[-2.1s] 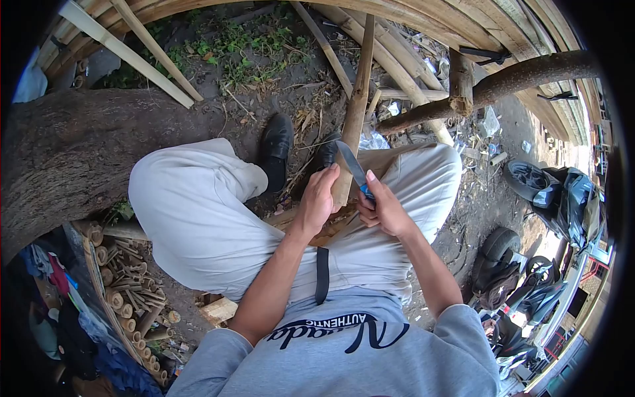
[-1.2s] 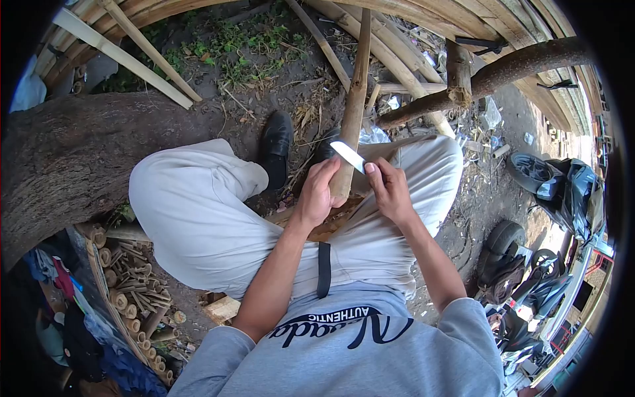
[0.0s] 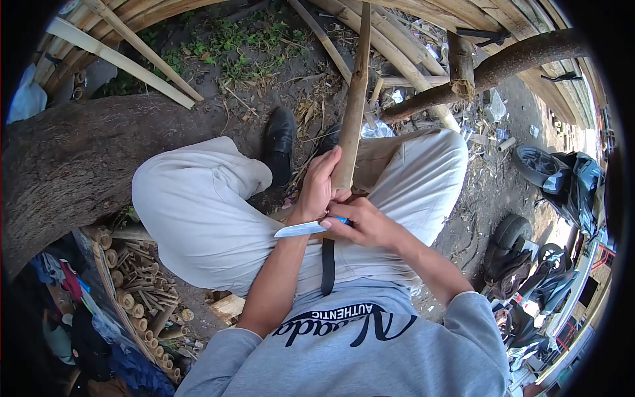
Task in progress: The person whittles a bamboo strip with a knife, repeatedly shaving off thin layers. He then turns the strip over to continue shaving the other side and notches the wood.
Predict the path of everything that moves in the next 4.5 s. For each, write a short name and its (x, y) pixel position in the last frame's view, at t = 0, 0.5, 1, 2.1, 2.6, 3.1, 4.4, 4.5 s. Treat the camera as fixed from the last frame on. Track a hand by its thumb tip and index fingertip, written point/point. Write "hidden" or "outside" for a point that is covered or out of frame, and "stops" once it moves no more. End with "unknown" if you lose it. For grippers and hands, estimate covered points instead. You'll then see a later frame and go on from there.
blue-handled knife: (317, 227) (367, 146) (353, 146) (349, 176) (361, 147) (358, 143) (329, 212) (360, 163)
left hand: (330, 145)/(335, 162) (339, 146)/(348, 162) (329, 148)/(342, 161) (326, 153)/(336, 164) (334, 144)/(339, 165) (333, 144)/(344, 160) stops
right hand: (327, 223)/(333, 223) (374, 147)/(373, 163) (356, 149)/(363, 161) (355, 180)/(365, 187) (368, 153)/(375, 171) (367, 148)/(370, 161) (340, 213)/(346, 216) (363, 168)/(364, 181)

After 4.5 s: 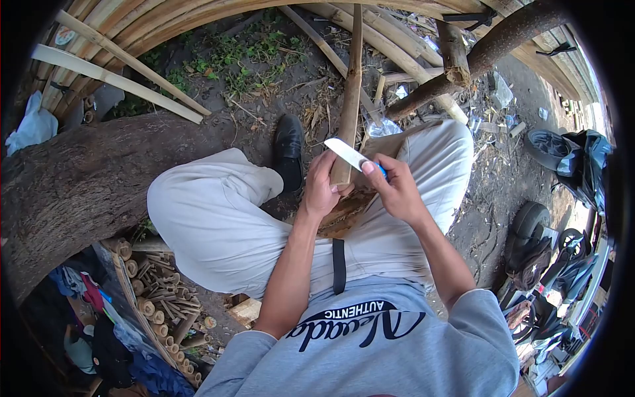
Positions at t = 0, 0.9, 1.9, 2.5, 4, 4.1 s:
blue-handled knife: (358, 161) (361, 169) (345, 185) (354, 139) (390, 119) (383, 124)
left hand: (333, 148)/(346, 162) (330, 147)/(342, 163) (327, 148)/(341, 165) (333, 150)/(338, 175) (343, 153)/(354, 173) (347, 156)/(351, 177)
right hand: (361, 166)/(365, 178) (365, 172)/(369, 186) (353, 187)/(367, 196) (361, 142)/(371, 157) (395, 128)/(385, 151) (376, 125)/(374, 144)

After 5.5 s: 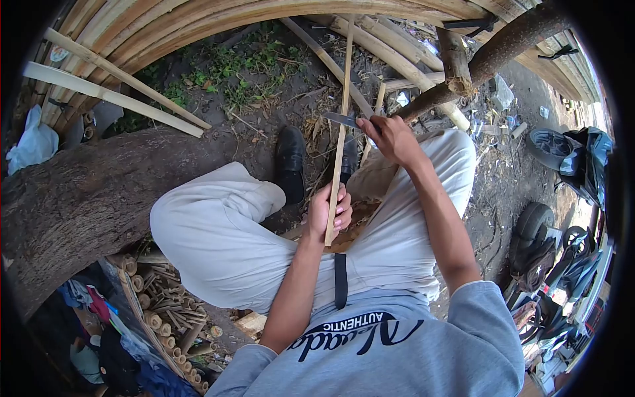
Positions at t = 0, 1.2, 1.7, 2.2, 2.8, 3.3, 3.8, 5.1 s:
blue-handled knife: (356, 123) (348, 154) (349, 125) (342, 141) (354, 132) (353, 133) (349, 149) (340, 185)
right hand: (362, 123)/(374, 132) (355, 154)/(364, 161) (357, 126)/(365, 136) (350, 141)/(356, 148) (361, 135)/(366, 138) (363, 136)/(368, 137) (356, 147)/(364, 153) (351, 185)/(358, 189)

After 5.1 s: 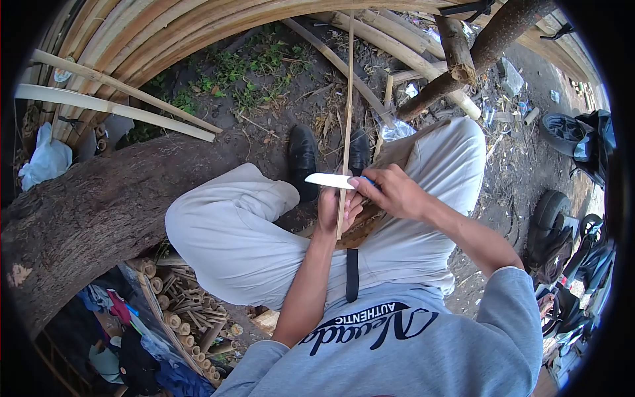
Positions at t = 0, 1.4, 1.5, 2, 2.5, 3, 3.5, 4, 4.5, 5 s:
blue-handled knife: (346, 182) (340, 200) (349, 174) (348, 181) (346, 184) (361, 110) (355, 129) (360, 114) (361, 117) (360, 121)
right hand: (357, 182)/(365, 185) (353, 194)/(365, 196) (359, 177)/(373, 181) (358, 184)/(370, 188) (356, 188)/(365, 189) (368, 104)/(381, 117) (363, 132)/(372, 131) (364, 120)/(374, 127) (367, 118)/(379, 127) (369, 124)/(379, 131)

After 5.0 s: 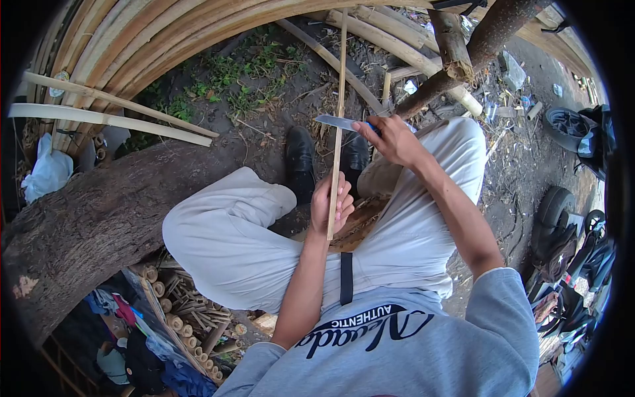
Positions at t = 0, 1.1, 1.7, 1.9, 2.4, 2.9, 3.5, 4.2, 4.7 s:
blue-handled knife: (351, 125) (349, 143) (347, 145) (342, 155) (348, 146) (341, 167) (342, 148) (334, 186) (334, 186)
left hand: (334, 176)/(338, 191) (335, 176)/(340, 192) (337, 175)/(341, 191) (335, 172)/(340, 188) (334, 171)/(340, 187) (332, 169)/(338, 184) (333, 167)/(339, 182) stops
right hand: (359, 129)/(371, 135) (356, 144)/(362, 147) (353, 148)/(364, 154) (349, 155)/(359, 158) (355, 144)/(364, 148) (347, 167)/(354, 166) (350, 149)/(363, 157) (342, 186)/(353, 184) (343, 188)/(352, 183)

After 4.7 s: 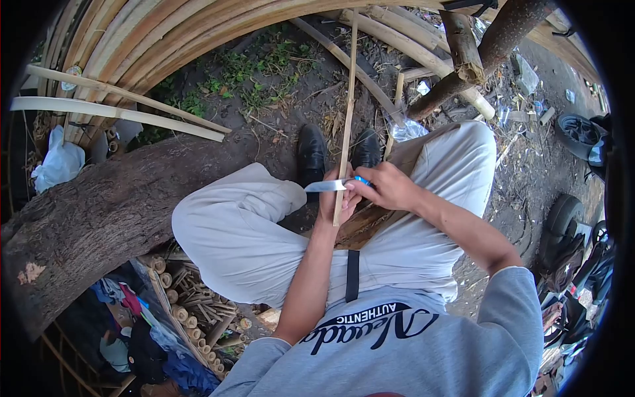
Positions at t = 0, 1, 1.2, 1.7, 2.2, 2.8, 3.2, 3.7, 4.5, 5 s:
blue-handled knife: (342, 185) (343, 194) (339, 204) (346, 173) (339, 191) (339, 189) (347, 174) (344, 172) (348, 164) (349, 161)
right hand: (351, 187)/(361, 183) (351, 199)/(356, 198) (347, 206)/(352, 202) (349, 186)/(354, 186) (347, 195)/(355, 196) (346, 203)/(356, 200) (354, 178)/(365, 185) (349, 185)/(356, 185) (357, 167)/(368, 177) (356, 164)/(367, 168)

